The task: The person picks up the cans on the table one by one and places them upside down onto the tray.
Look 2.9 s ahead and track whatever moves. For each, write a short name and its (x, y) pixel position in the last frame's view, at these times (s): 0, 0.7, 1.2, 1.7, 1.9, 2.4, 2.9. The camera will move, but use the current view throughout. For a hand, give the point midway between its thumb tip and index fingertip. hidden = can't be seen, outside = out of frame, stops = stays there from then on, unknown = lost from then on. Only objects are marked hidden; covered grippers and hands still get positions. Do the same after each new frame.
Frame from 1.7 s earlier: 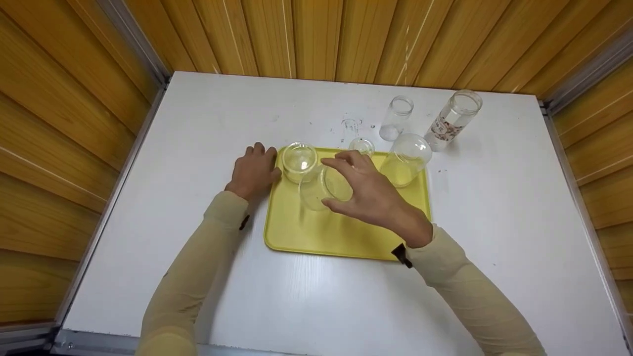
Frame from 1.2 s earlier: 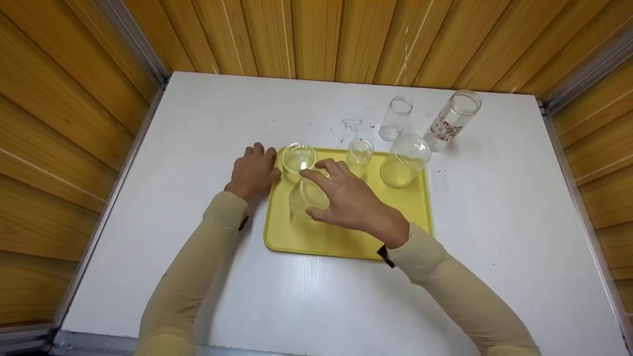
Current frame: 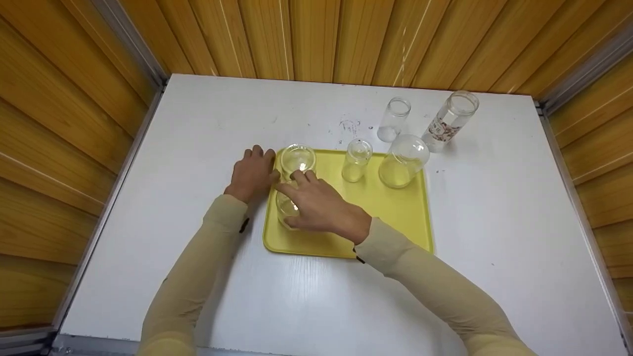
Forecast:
right hand: (285, 205) (283, 205) (282, 205) (284, 194) (293, 186) (318, 163) (347, 144)

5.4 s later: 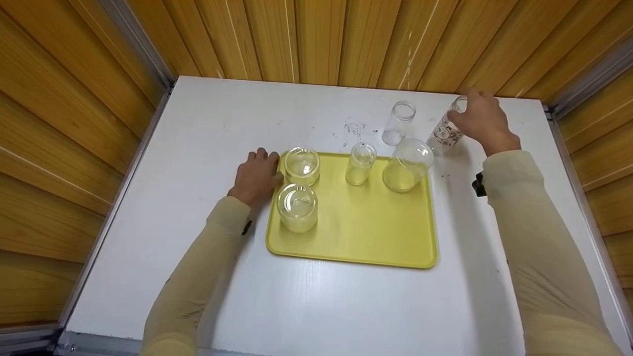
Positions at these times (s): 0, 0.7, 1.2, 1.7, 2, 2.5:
tall clear jar with floral label: (452, 127) (453, 127) (455, 123) (456, 119) (459, 118) (466, 116)
right hand: (464, 103) (466, 103) (468, 99) (481, 93) (488, 93) (501, 92)

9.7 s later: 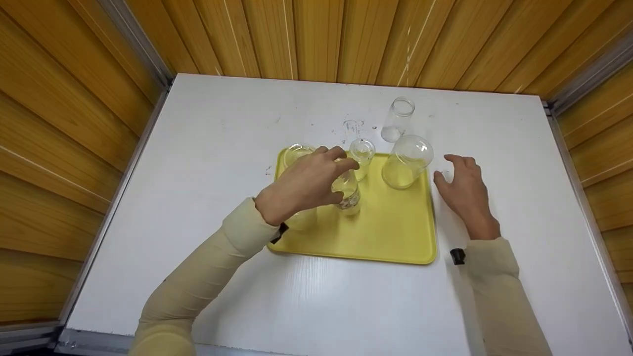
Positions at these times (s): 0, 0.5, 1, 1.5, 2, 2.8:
left hand: (353, 185) (357, 195) (360, 197) (363, 197) (365, 196) (397, 187)
right hand: (448, 166) (436, 180) stops

